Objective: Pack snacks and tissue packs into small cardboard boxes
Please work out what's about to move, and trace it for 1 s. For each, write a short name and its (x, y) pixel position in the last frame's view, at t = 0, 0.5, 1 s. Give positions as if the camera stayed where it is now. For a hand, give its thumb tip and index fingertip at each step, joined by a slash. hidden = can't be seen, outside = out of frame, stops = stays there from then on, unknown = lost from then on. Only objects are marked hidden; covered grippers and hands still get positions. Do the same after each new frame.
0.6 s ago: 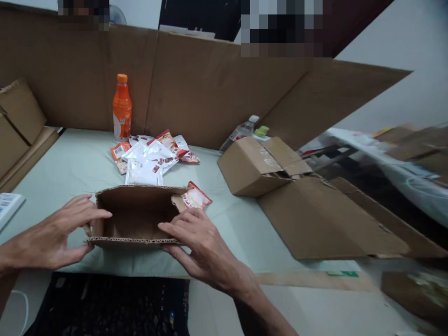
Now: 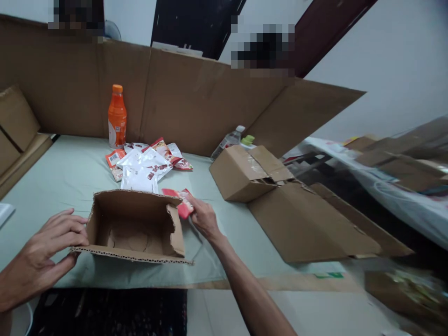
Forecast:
red snack packet: (182, 201) (199, 166) (113, 244)
left hand: (73, 245)/(88, 249) (80, 246)/(90, 251) (83, 259)/(105, 247)
right hand: (191, 208)/(185, 199) (182, 209)/(172, 217) (129, 236)/(123, 239)

